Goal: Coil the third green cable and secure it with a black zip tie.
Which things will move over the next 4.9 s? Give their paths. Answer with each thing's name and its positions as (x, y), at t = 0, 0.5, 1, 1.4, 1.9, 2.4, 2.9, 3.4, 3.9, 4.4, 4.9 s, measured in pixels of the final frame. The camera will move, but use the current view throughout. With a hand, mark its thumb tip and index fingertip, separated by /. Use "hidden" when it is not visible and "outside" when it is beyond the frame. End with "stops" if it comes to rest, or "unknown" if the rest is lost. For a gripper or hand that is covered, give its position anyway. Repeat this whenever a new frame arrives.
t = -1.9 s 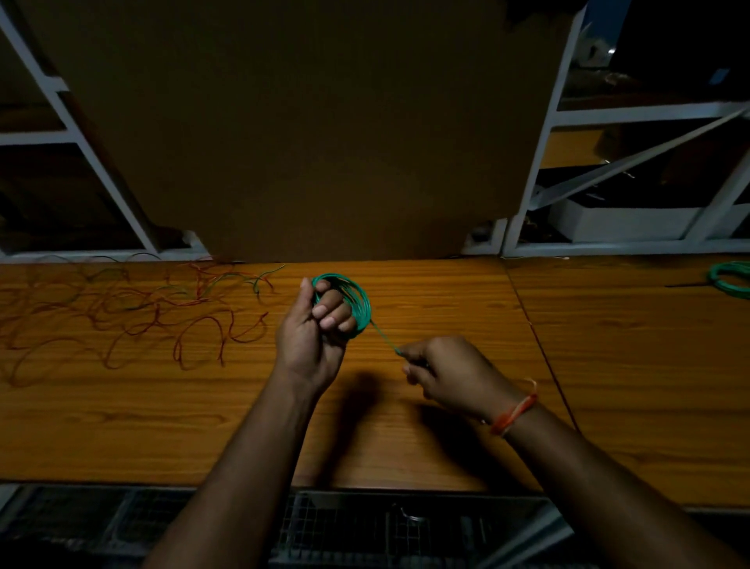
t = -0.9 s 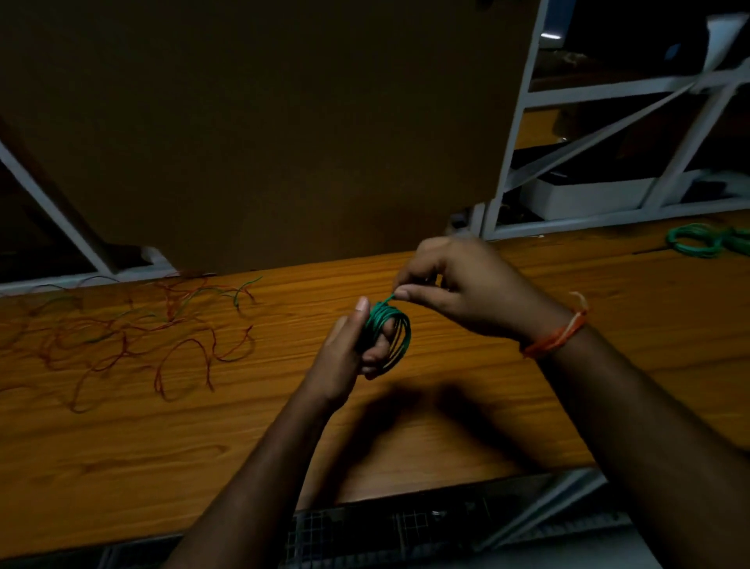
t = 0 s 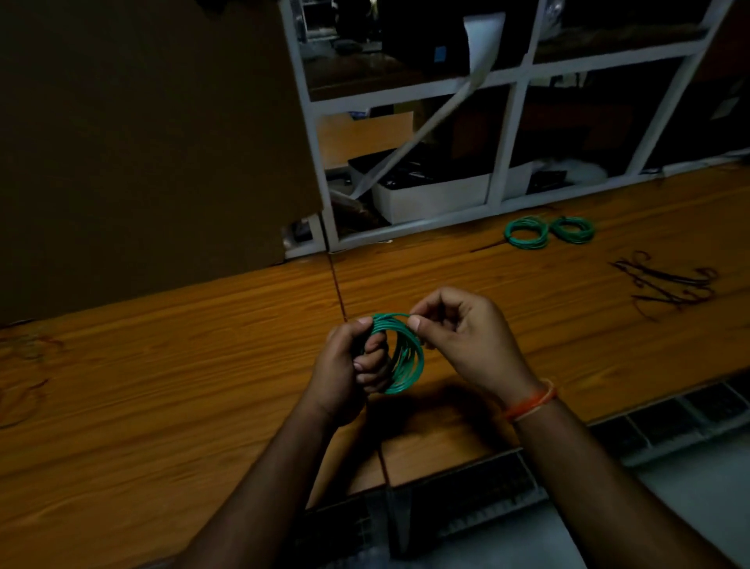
green cable: (395, 353) (449, 306) (547, 302) (611, 310) (609, 308) (601, 309) (603, 310) (613, 309) (609, 314) (613, 313) (603, 308)
black zip tie: hidden hidden hidden hidden hidden hidden (659, 253) (614, 271) (607, 283) (604, 283) (593, 282)
left hand: (372, 320)/(371, 348) (429, 267)/(428, 294) (534, 263)/(536, 283) (594, 283)/(595, 289) (599, 280)/(598, 287) (587, 283)/(585, 290) (585, 284)/(585, 289) (596, 285)/(597, 285) (591, 288)/(589, 282) (604, 286)/(602, 290) (587, 286)/(591, 292)
right hand: (412, 320)/(413, 319) (464, 287)/(463, 292) (569, 289)/(563, 279) (633, 298)/(623, 291) (669, 279)/(663, 279) (638, 280)/(636, 283) (671, 237)/(673, 238) (623, 260)/(621, 260) (604, 282)/(608, 283) (604, 279)/(600, 280) (626, 315)/(605, 296)

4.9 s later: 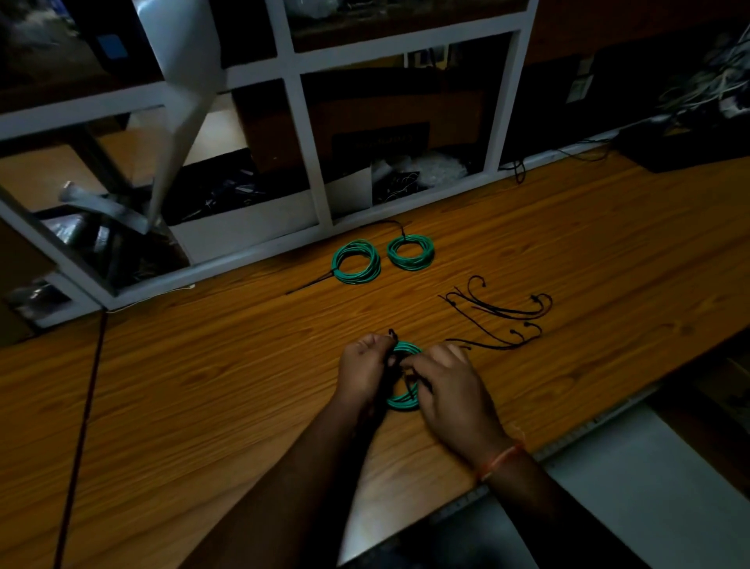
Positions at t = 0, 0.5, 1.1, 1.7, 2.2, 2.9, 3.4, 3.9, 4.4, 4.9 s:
green cable: (402, 375) (398, 372) (405, 373) (405, 379) (408, 382) (408, 383) (411, 386) (414, 383) (416, 387) (418, 389)
black zip tie: (393, 340) (389, 339) (393, 334) (400, 336) (404, 338) (405, 339) (407, 340) (411, 339) (416, 343) (418, 349)
left hand: (394, 340)/(389, 355) (388, 338)/(381, 355) (392, 341)/(395, 351) (396, 342)/(398, 352) (400, 343)/(401, 353) (401, 342)/(402, 352) (405, 347)/(409, 358) (406, 344)/(414, 345) (410, 349)/(419, 352) (413, 345)/(421, 347)
right hand: (424, 384)/(401, 363) (402, 385)/(389, 372) (413, 348)/(403, 336) (414, 337)/(410, 331) (412, 341)/(408, 337) (413, 341)/(411, 339) (409, 329)/(412, 330) (414, 334)/(414, 336) (416, 336)/(416, 338) (415, 341)/(418, 343)

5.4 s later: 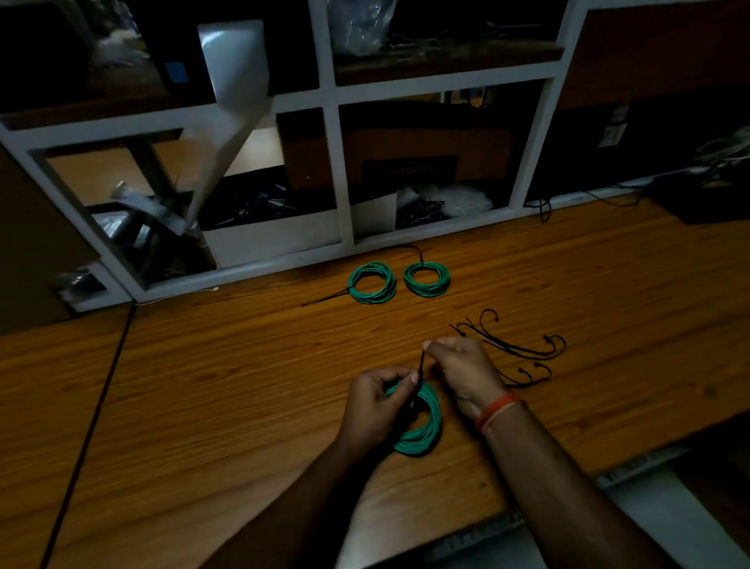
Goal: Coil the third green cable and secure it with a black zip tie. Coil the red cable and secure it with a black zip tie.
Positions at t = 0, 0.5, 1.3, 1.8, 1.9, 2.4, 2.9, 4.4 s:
green cable: (415, 418) (420, 411) (383, 313) (481, 257) (479, 262) (466, 250) hidden hidden
black zip tie: (421, 365) (419, 357) (355, 265) (474, 235) (471, 237) (454, 230) hidden hidden
left hand: (416, 374)/(423, 382) (416, 370)/(427, 364) (365, 293)/(379, 292) (441, 262)/(443, 254) (433, 273)/(438, 265) (312, 304)/(320, 296) outside outside
right hand: (422, 343)/(424, 355) (429, 322)/(424, 328) (395, 310)/(388, 300) (498, 253)/(498, 253) (494, 256)/(495, 258) (371, 286)/(370, 280) outside outside

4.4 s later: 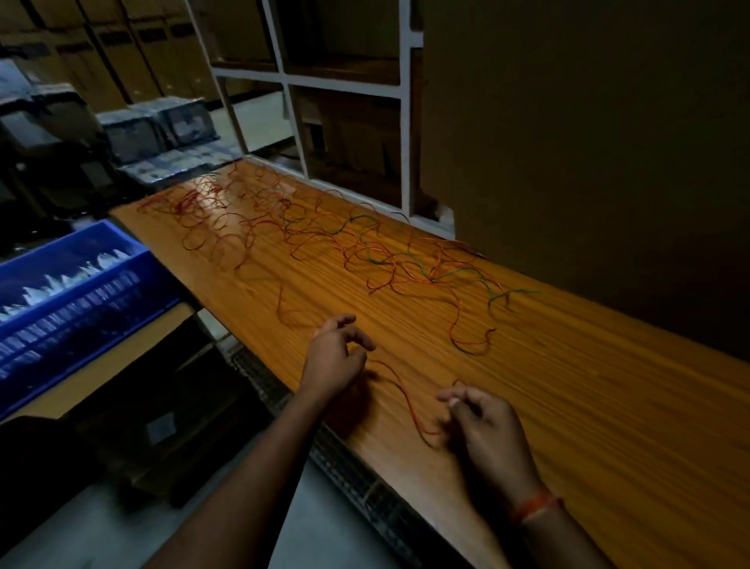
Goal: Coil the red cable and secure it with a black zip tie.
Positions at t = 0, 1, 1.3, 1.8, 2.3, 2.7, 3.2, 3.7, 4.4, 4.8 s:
red cable: (393, 378) outside outside outside outside outside outside outside outside outside
left hand: (359, 353)/(373, 349) (549, 538)/(549, 538) outside outside (691, 436)/outside outside outside outside (716, 419)/outside outside
right hand: (454, 404)/(437, 401) outside outside outside outside outside outside outside outside outside

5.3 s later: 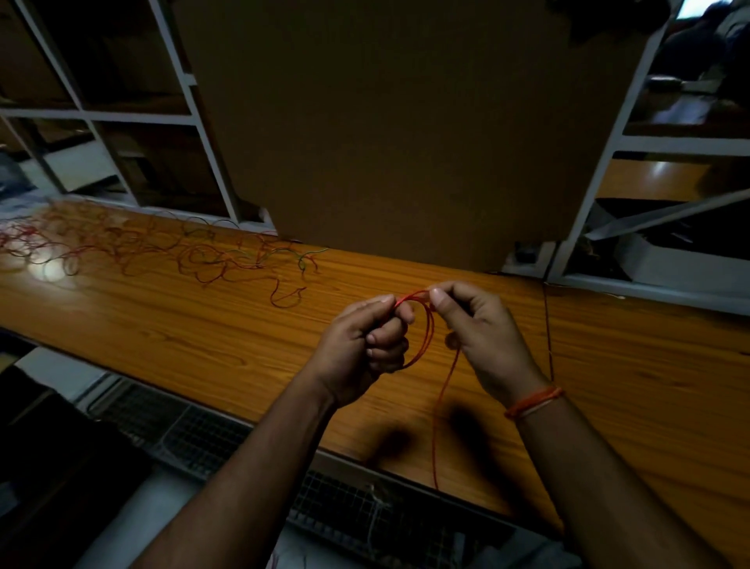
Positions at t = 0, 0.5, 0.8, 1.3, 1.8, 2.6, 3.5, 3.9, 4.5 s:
red cable: (415, 330) (381, 301) (343, 293) (408, 332) (402, 337) (370, 320) (411, 339) (414, 348) (346, 300)
left hand: (395, 298)/(414, 316) (350, 274)/(356, 277) (309, 270)/(328, 258) (403, 312)/(419, 337) (381, 300)/(389, 322) (357, 291)/(372, 296) (390, 299)/(397, 325) (390, 314)/(391, 330) (314, 279)/(312, 288)
right hand: (435, 291)/(422, 299) (414, 352)/(412, 356) (450, 392)/(450, 394) (418, 318)/(412, 319) (433, 306)/(428, 302) (421, 390)/(418, 392) (434, 309)/(415, 329) (430, 320)/(421, 344) (455, 386)/(462, 379)

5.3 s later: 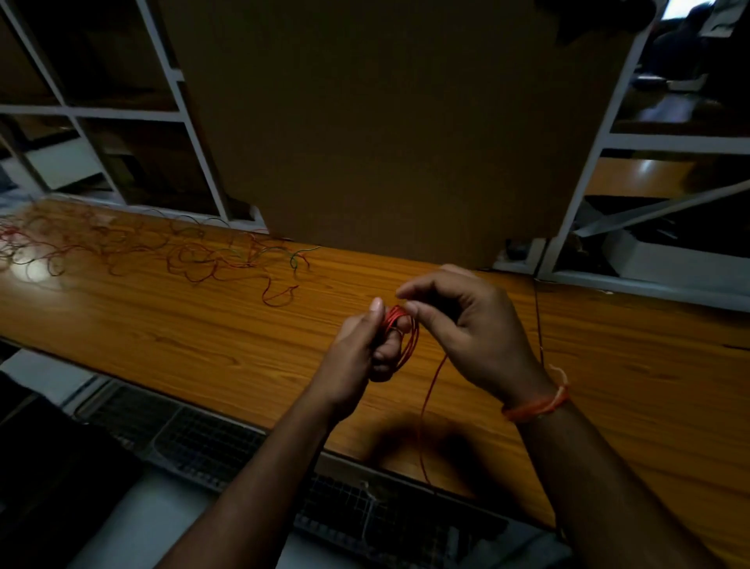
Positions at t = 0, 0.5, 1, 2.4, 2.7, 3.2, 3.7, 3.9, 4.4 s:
red cable: (401, 336) (406, 345) (404, 345) (398, 344) (401, 349) (364, 325) (377, 340) (394, 343) (406, 352)
left hand: (383, 300)/(406, 330) (378, 305)/(381, 327) (379, 304)/(380, 318) (370, 305)/(378, 328) (374, 311)/(383, 328) (332, 299)/(329, 310) (361, 306)/(378, 320) (389, 316)/(405, 336) (396, 314)/(408, 345)
right hand: (411, 303)/(400, 295) (421, 312)/(418, 341) (425, 312)/(415, 336) (419, 318)/(398, 320) (413, 348)/(402, 367) (411, 426)/(416, 413) (427, 373)/(423, 379) (408, 342)/(398, 338) (419, 313)/(408, 288)

